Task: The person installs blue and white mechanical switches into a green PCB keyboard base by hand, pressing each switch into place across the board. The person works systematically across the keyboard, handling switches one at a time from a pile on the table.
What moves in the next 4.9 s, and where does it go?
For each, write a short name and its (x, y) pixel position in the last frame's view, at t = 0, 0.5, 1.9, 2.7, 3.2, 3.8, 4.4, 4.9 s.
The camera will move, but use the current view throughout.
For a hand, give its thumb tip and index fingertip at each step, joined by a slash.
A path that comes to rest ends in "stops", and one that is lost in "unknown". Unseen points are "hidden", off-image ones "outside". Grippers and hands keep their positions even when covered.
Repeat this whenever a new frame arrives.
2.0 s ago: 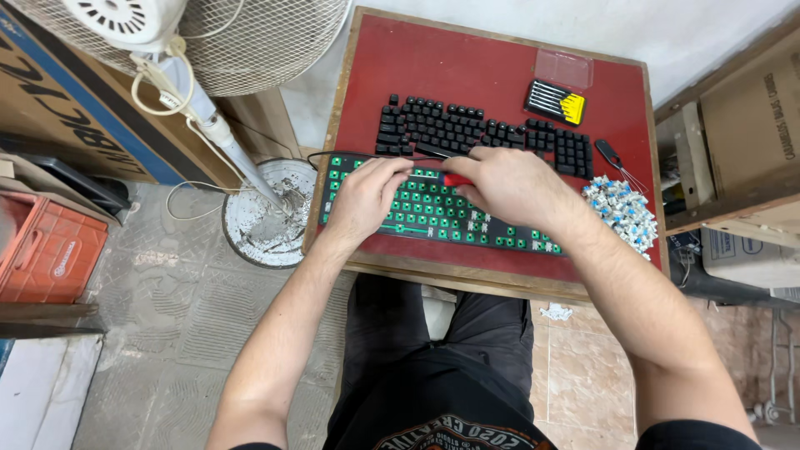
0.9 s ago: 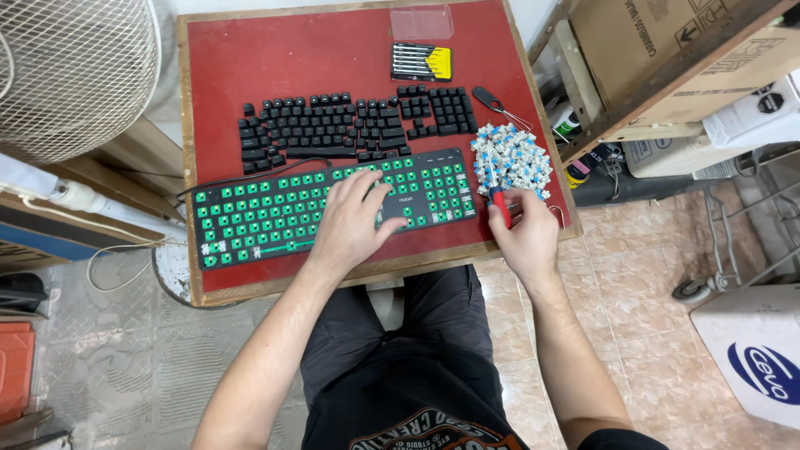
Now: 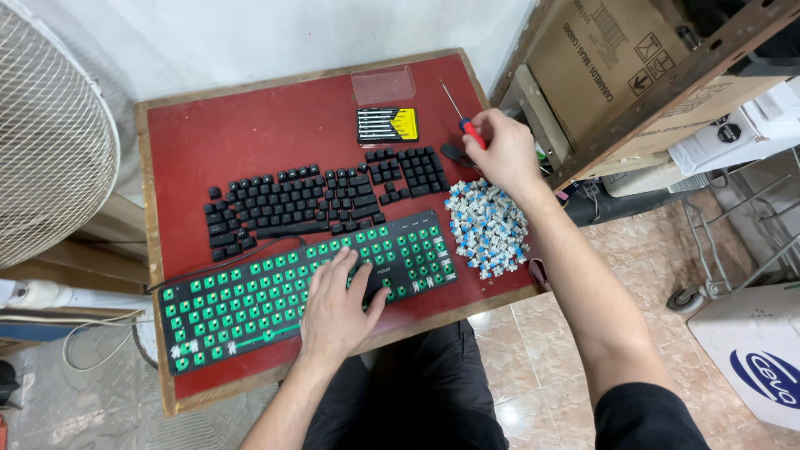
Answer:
blue and white switch: hidden hidden (448, 212) (403, 234) (404, 229) hidden hidden hidden
blue and white switch: hidden hidden (475, 219) (412, 230) (413, 232) hidden hidden hidden
left hand: (386, 287)/(368, 264) (384, 284)/(367, 261) (449, 219)/(455, 207) (400, 237)/(402, 240) (399, 238)/(400, 243) (424, 231)/(418, 227) (489, 197)/(485, 192) (454, 203)/(454, 199)
right hand: (465, 141)/(474, 127) (451, 128)/(465, 117) (479, 224)/(480, 213) (416, 234)/(410, 223) (417, 233)/(414, 225) (445, 232)/(443, 219) (508, 215)/(505, 204) (467, 220)/(463, 211)

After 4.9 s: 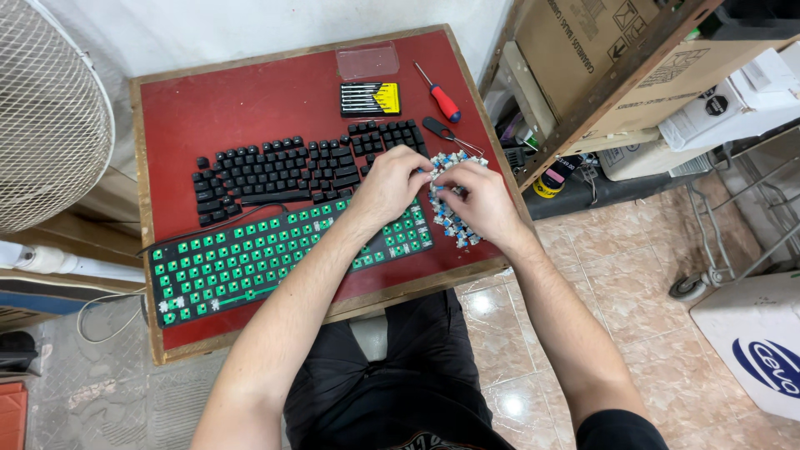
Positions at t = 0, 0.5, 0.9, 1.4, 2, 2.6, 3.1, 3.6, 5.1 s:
blue and white switch: (431, 174) (403, 198) (405, 200) hidden hidden hidden hidden hidden hidden
blue and white switch: (436, 189) (413, 199) (413, 201) hidden hidden hidden hidden hidden hidden
blue and white switch: hidden hidden hidden hidden hidden (433, 176) (394, 211) (397, 210) (389, 206)
blue and white switch: hidden hidden hidden hidden hidden (444, 192) (402, 207) stops
left hand: (429, 175)/(429, 171) (402, 206)/(401, 204) (404, 208)/(402, 205) (410, 204)/(403, 206) (449, 174)/(449, 168) (429, 180)/(428, 175) (391, 223)/(393, 217) (392, 219)/(395, 219) (389, 217)/(391, 216)
right hand: (441, 191)/(435, 181) (418, 200)/(416, 196) (418, 202)/(419, 200) (431, 197)/(415, 187) (481, 188)/(475, 179) (447, 194)/(441, 190) (409, 213)/(410, 212) (411, 217)/(408, 212) (403, 210)/(410, 209)

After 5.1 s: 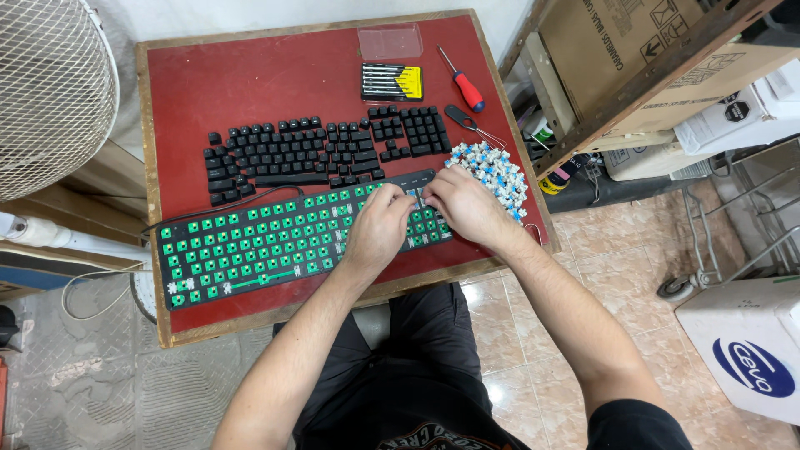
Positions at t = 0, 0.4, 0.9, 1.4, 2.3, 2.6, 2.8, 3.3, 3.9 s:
blue and white switch: hidden hidden hidden hidden (465, 221) (411, 212) (401, 214) (406, 206) (404, 206)
blue and white switch: hidden hidden hidden hidden (477, 235) (470, 236) (454, 227) (439, 206) (437, 201)
left hand: (411, 205)/(412, 204) (412, 204)/(412, 206) (410, 205)/(411, 206) (412, 205)/(409, 206) (463, 226)/(467, 218) (408, 220)/(416, 208) (397, 218)/(405, 214) (404, 210)/(407, 206) (405, 211)/(407, 206)
right hand: (425, 199)/(431, 198) (426, 201)/(434, 200) (425, 199)/(437, 198) (422, 203)/(429, 197) (481, 239)/(485, 237) (473, 240)/(475, 239) (450, 229)/(451, 223) (442, 210)/(438, 200) (445, 205)/(442, 202)

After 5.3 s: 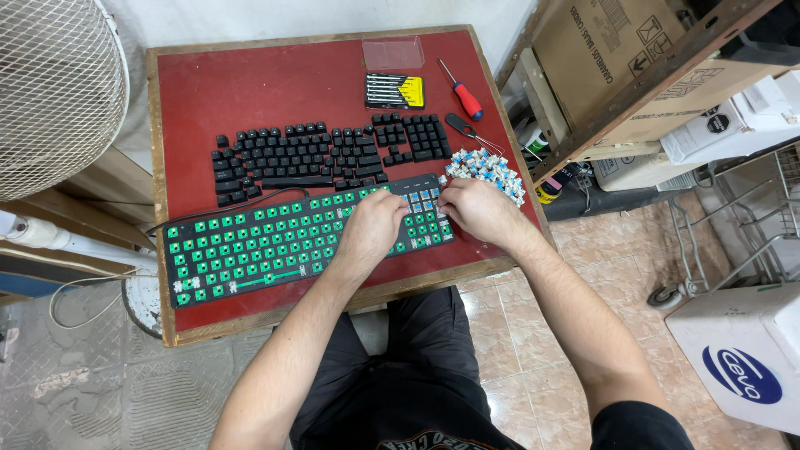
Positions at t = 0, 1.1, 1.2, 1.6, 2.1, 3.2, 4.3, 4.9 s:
blue and white switch: hidden hidden hidden (468, 222) (402, 218) (416, 210) (416, 205) hidden
blue and white switch: hidden hidden hidden (480, 233) (442, 217) (427, 210) (429, 206) hidden
left hand: (407, 210)/(405, 208) (424, 212)/(424, 205) (449, 223)/(448, 215) (465, 231)/(463, 221) (403, 223)/(411, 214) (414, 221)/(412, 222) (408, 221)/(407, 222) (413, 209)/(419, 212)
right hand: (442, 209)/(445, 208) (457, 203)/(459, 204) (474, 214)/(477, 209) (486, 241)/(489, 233) (443, 222)/(438, 214) (430, 216)/(433, 212) (433, 220)/(431, 211) (454, 224)/(451, 216)

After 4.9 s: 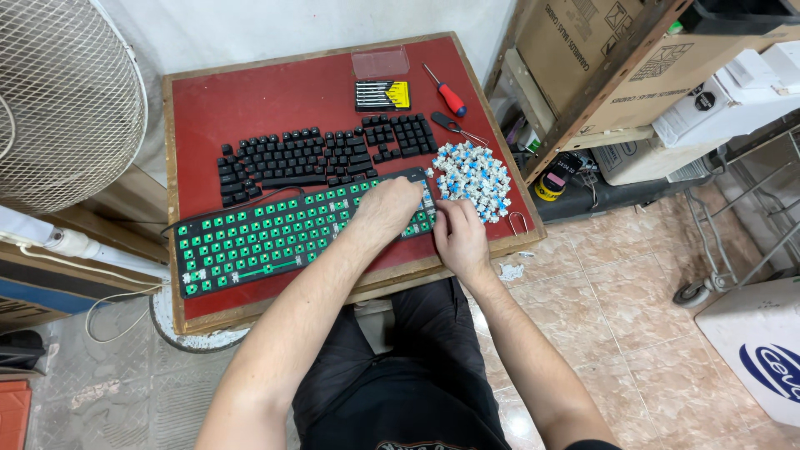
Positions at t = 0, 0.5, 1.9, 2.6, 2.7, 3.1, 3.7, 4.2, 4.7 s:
blue and white switch: hidden hidden (416, 201) (400, 219) (400, 218) (399, 218) (400, 216) hidden hidden
blue and white switch: hidden (479, 210) (440, 205) (406, 209) (406, 208) (406, 207) (409, 207) hidden hidden
left hand: (402, 199)/(408, 203) (403, 202)/(405, 197) (416, 208)/(424, 197) (404, 220)/(405, 217) (403, 220)/(405, 217) (401, 223)/(401, 219) (400, 220)/(400, 219) (406, 219)/(401, 218) (465, 214)/(457, 200)
right hand: (440, 210)/(436, 201) (485, 212)/(480, 204) (443, 207)/(439, 201) (415, 210)/(411, 209) (415, 210)/(411, 210) (412, 209)/(412, 208) (407, 210)/(414, 206) (450, 195)/(443, 182) (487, 231)/(488, 220)

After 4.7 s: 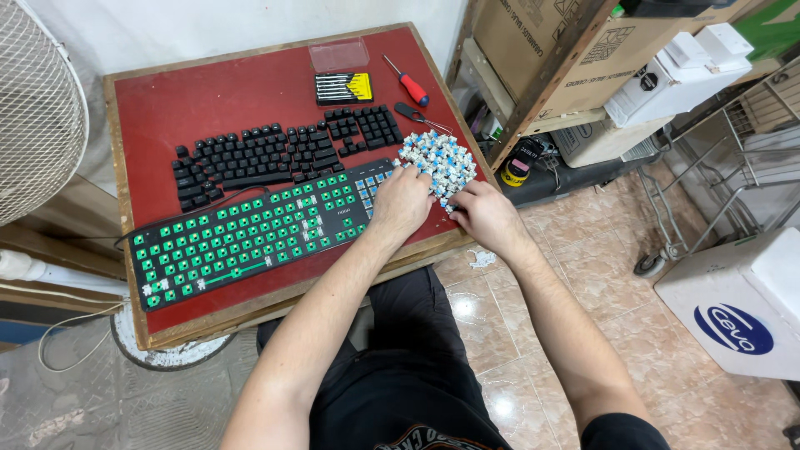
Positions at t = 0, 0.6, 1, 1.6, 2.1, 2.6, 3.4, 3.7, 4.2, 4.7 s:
blue and white switch: (432, 193) (386, 197) (381, 200) (383, 205) hidden hidden hidden hidden hidden hidden
blue and white switch: (450, 207) (409, 202) (390, 201) (391, 203) hidden hidden hidden hidden hidden hidden
blue and white switch: hidden hidden hidden hidden hidden hidden (432, 205) (436, 207) (381, 191) (379, 211)
blue and white switch: hidden hidden hidden hidden hidden hidden hidden (461, 202) (432, 199) (402, 206)
left hand: (432, 201)/(423, 187) (387, 198)/(395, 195) (376, 212)/(379, 207) (382, 211)/(381, 210) (382, 210)/(382, 213) (385, 206)/(381, 204) (414, 204)/(408, 192) (436, 214)/(434, 202) (379, 195)/(389, 185) (378, 219)/(379, 217)
right hand: (454, 216)/(455, 205) (406, 210)/(403, 201) (397, 207)/(390, 197) (393, 203)/(389, 201) (389, 207)/(397, 202) (389, 205)/(398, 201) (455, 189)/(452, 177) (463, 211)/(464, 197) (429, 203)/(429, 195) (404, 205)/(398, 201)

